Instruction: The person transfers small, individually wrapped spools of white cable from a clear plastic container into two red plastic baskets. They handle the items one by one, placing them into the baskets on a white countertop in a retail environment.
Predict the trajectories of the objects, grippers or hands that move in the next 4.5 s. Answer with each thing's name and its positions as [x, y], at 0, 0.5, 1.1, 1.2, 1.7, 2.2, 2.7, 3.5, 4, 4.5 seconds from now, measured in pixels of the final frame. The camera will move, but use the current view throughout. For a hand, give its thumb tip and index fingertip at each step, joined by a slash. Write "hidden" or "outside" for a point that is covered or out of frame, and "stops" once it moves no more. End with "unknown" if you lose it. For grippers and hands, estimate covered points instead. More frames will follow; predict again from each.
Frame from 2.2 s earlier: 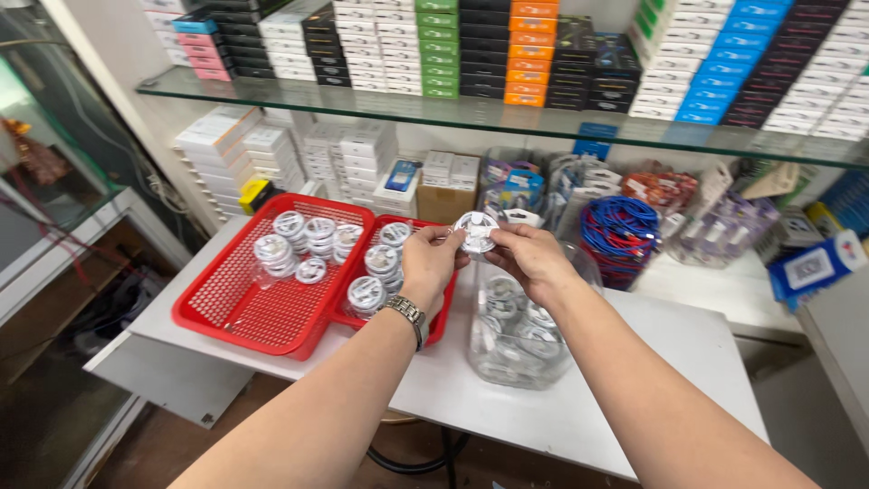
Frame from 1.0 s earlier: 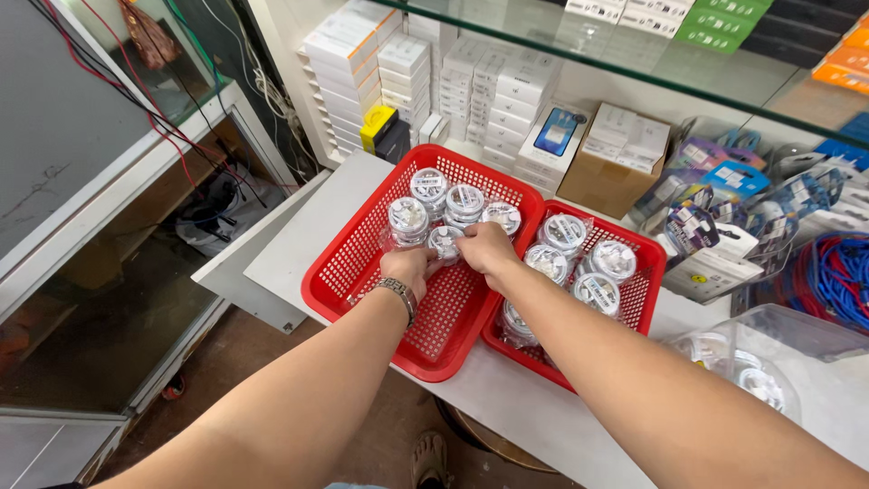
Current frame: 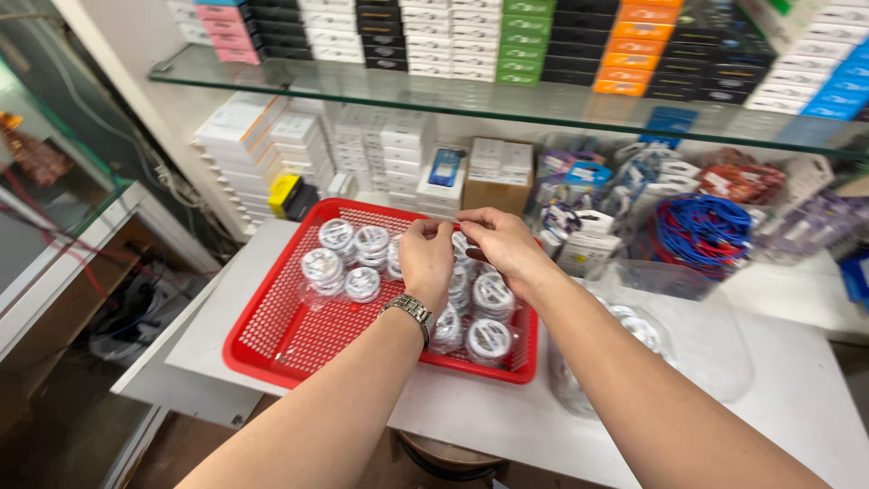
wrapped white cable spool: hidden hidden hidden hidden hidden [607, 361] [657, 299] [450, 247] [355, 273] [364, 279]
left hand: [449, 221]/[450, 226] [577, 249]/[572, 254] [671, 286]/[654, 271] [657, 298]/[642, 294] [630, 309]/[620, 315] [624, 307]/[620, 314] [657, 279]/[647, 274] [433, 254]/[431, 254] [343, 283]/[349, 277] [344, 270]/[347, 266]
right hand: [465, 224]/[457, 220] [602, 253]/[588, 246] [657, 314]/[660, 312] [651, 326]/[663, 324] [612, 351]/[606, 337] [610, 360]/[609, 338] [670, 290]/[660, 279] [469, 250]/[472, 231] [367, 275]/[367, 271] [365, 267]/[366, 259]

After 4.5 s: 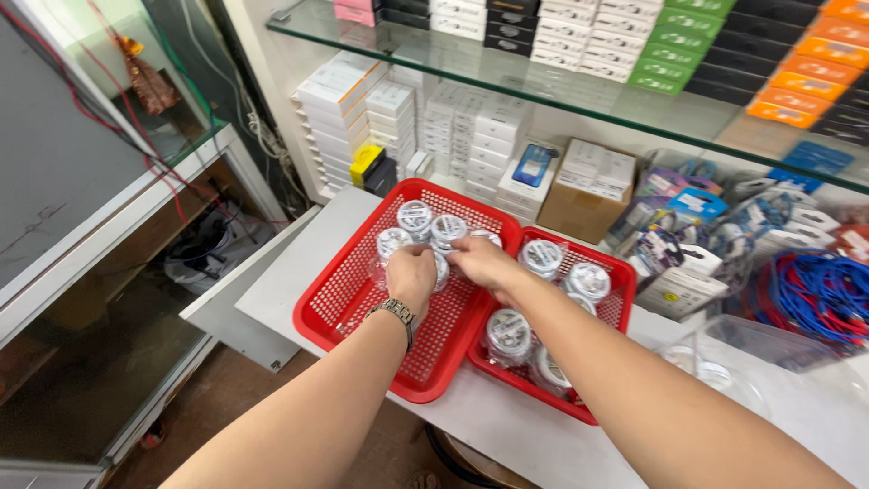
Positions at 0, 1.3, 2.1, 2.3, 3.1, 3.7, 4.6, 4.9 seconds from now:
wrapped white cable spool: hidden hidden [711, 316] [648, 292] [490, 272] [435, 250] [431, 256] [431, 256]
left hand: [428, 255]/[429, 250] [765, 370]/[768, 368] [716, 323]/[720, 323] [657, 296]/[655, 294] [485, 280]/[477, 271] [414, 266]/[416, 258] [505, 241]/[499, 225] [651, 277]/[639, 259]
right hand: [449, 256]/[448, 247] [746, 466]/[741, 443] [779, 328]/[758, 323] [702, 304]/[683, 296] [512, 269]/[507, 273] [450, 255]/[457, 240] [515, 234]/[509, 227] [670, 264]/[657, 257]

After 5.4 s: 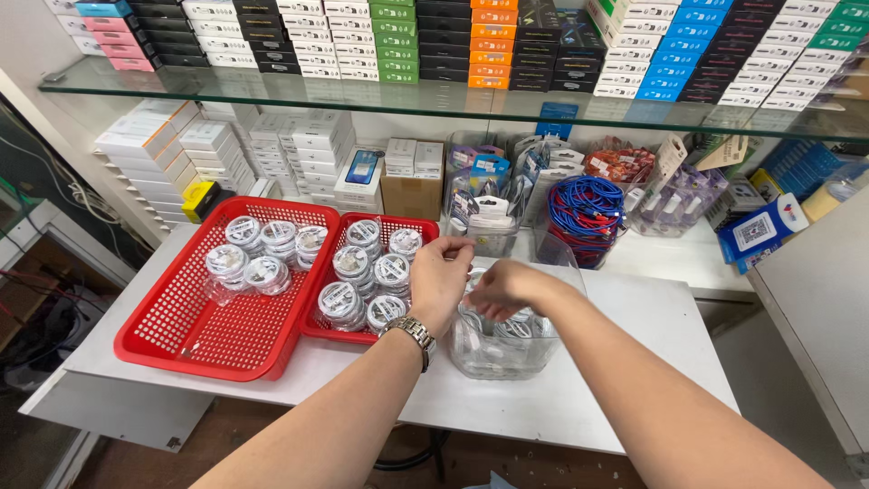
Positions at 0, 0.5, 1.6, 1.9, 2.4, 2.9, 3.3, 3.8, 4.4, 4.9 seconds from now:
clear plastic container: [511, 312] [511, 312] [511, 312] [511, 312] [511, 312] [511, 312] [511, 312] [511, 312] [503, 309] [540, 260]
wrapped white cable spool: hidden [487, 323] [403, 242] [340, 242] [259, 266] stops
left hand: [469, 248]/[472, 246] [470, 248]/[475, 248] [374, 240]/[379, 244] [315, 247]/[317, 246] [228, 267]/[229, 264] [236, 271]/[231, 267] [262, 230]/[267, 222] [415, 213]/[423, 209] [469, 256]/[450, 236] [498, 248]/[484, 226]
right hand: [468, 301]/[478, 308] [498, 321]/[496, 311] [415, 235]/[413, 231] [347, 236]/[349, 228] [268, 265]/[270, 255] [267, 274]/[275, 258] [286, 236]/[292, 225] [431, 220]/[431, 220] [525, 271]/[530, 265] [603, 222]/[622, 204]

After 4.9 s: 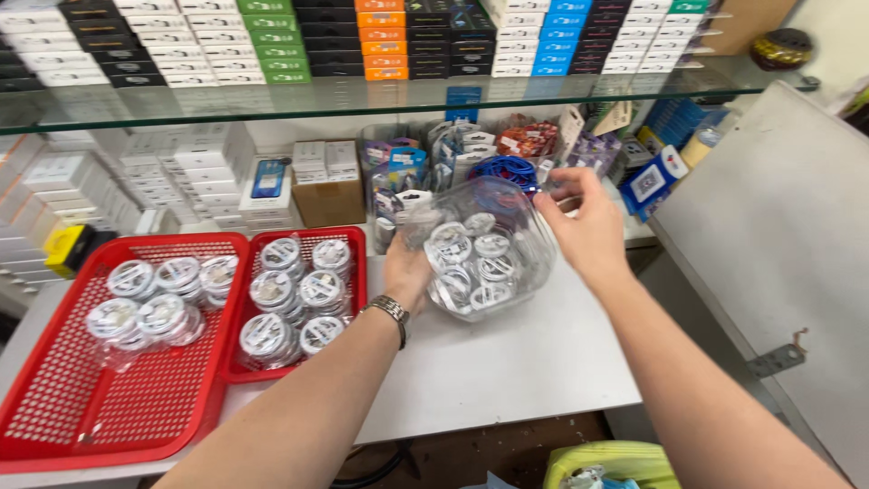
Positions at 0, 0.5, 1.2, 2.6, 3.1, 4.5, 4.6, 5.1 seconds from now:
clear plastic container: [481, 251] [530, 279] [487, 295] [511, 260] [591, 262] [605, 252] stops
left hand: [438, 247]/[420, 226] [462, 241]/[451, 266] [416, 256]/[423, 264] [425, 284]/[428, 294] [473, 296]/[463, 304] [487, 273]/[488, 274] [477, 279]/[478, 280] [468, 283]/[459, 273]
right hand: [535, 207]/[550, 186] [584, 243]/[577, 257] [544, 249]/[549, 265] [556, 245]/[580, 231] [669, 242]/[679, 242] [565, 302]/[560, 304] [545, 310]/[552, 302] [504, 265]/[506, 259]

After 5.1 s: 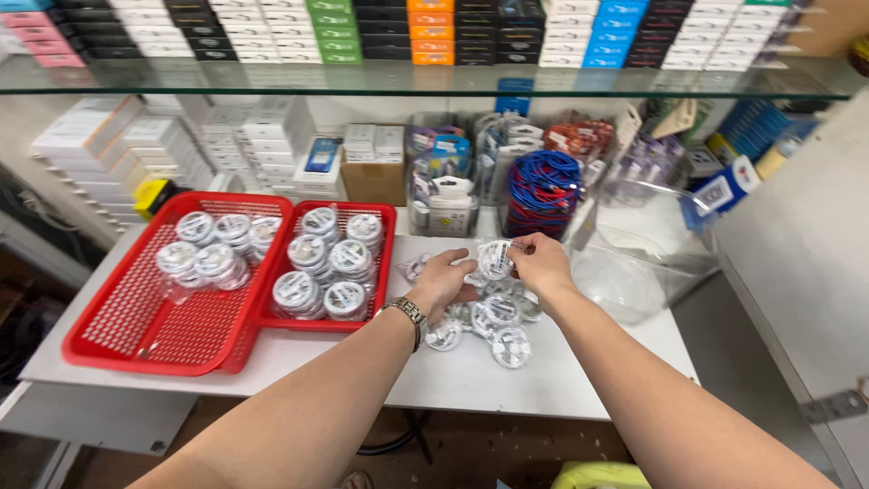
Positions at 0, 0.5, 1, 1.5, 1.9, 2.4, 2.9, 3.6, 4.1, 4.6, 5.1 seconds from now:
wrapped white cable spool: [496, 259] [352, 232] [262, 238] [168, 247] stops
wrapped white cable spool: [511, 348] [511, 348] [511, 348] [511, 348] [511, 348] [511, 348] [511, 348] [505, 347] [484, 273] [393, 245] [311, 240]
left hand: [473, 264]/[467, 255] [329, 236]/[324, 228] [230, 248]/[228, 245] [135, 255]/[122, 251] [143, 261]/[149, 256] [176, 225]/[182, 226] [357, 227]/[361, 226] [497, 329]/[486, 334] [477, 272]/[479, 274] [371, 253]/[374, 251] [277, 248]/[279, 247]
right hand: [510, 251]/[515, 246] [366, 230]/[364, 219] [264, 231]/[267, 218] [172, 243]/[171, 224] [173, 255]/[161, 241] [208, 223]/[207, 217] [369, 225]/[366, 224] [525, 338]/[529, 335] [501, 271]/[497, 273] [397, 242]/[396, 244] [313, 240]/[316, 228]

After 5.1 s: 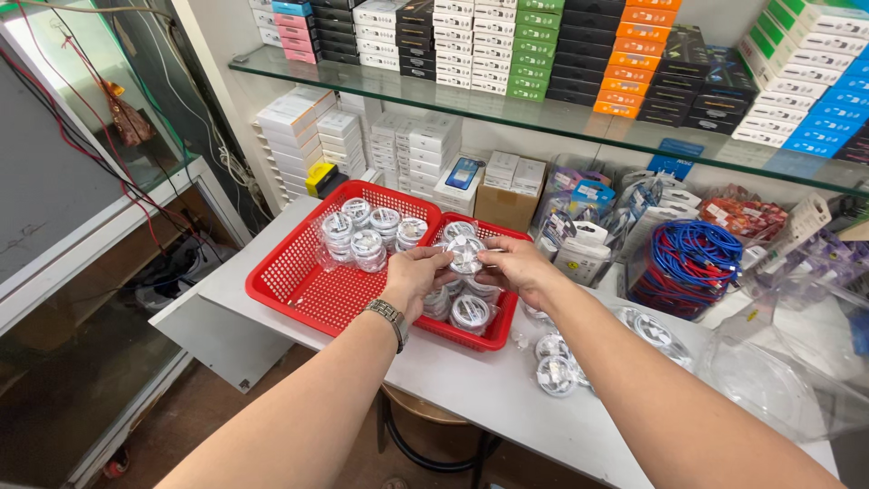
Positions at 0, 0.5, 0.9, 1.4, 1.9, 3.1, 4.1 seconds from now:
wrapped white cable spool: [466, 254] [415, 236] [364, 233] stops
wrapped white cable spool: hidden hidden hidden hidden hidden [633, 373] [554, 289]
left hand: [450, 255]/[448, 253] [400, 240]/[397, 237] [350, 235]/[347, 236] [345, 237]/[343, 242] [427, 207]/[434, 221] [631, 357]/[620, 362] [546, 279]/[545, 276]
right hand: [480, 255]/[479, 244] [425, 236]/[427, 230] [372, 230]/[376, 218] [364, 234]/[363, 222] [439, 222]/[438, 216] [655, 379]/[651, 381] [567, 287]/[561, 285]

